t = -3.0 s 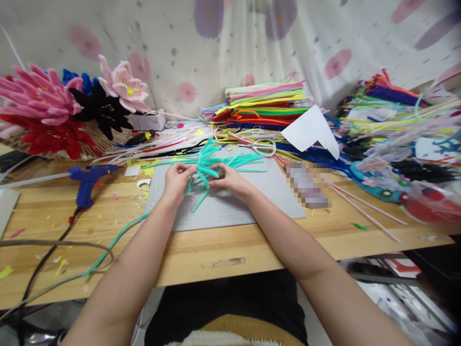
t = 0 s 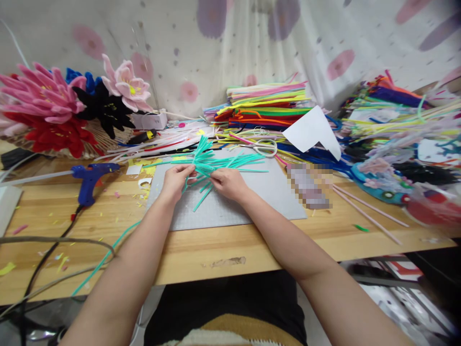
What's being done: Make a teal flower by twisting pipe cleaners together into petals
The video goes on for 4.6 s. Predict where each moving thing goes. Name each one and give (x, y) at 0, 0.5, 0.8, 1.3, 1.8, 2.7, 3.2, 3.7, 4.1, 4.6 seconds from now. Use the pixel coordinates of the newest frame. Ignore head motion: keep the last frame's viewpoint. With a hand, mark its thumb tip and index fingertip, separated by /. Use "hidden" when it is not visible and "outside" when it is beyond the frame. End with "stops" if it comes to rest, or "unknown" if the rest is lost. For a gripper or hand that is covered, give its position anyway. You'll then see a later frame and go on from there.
left hand: (198, 165)/(194, 166) (197, 163)/(194, 166) (197, 163)/(194, 167) (206, 169)/(202, 173) (211, 170)/(203, 176) (205, 175)/(206, 171) (206, 174)/(206, 174) (212, 175)/(204, 180) stops
right hand: (210, 179)/(211, 183) (209, 177)/(210, 181) (208, 180)/(209, 184) (210, 173)/(216, 173) (205, 179)/(212, 168) (209, 174)/(218, 164) (207, 175)/(216, 165) stops

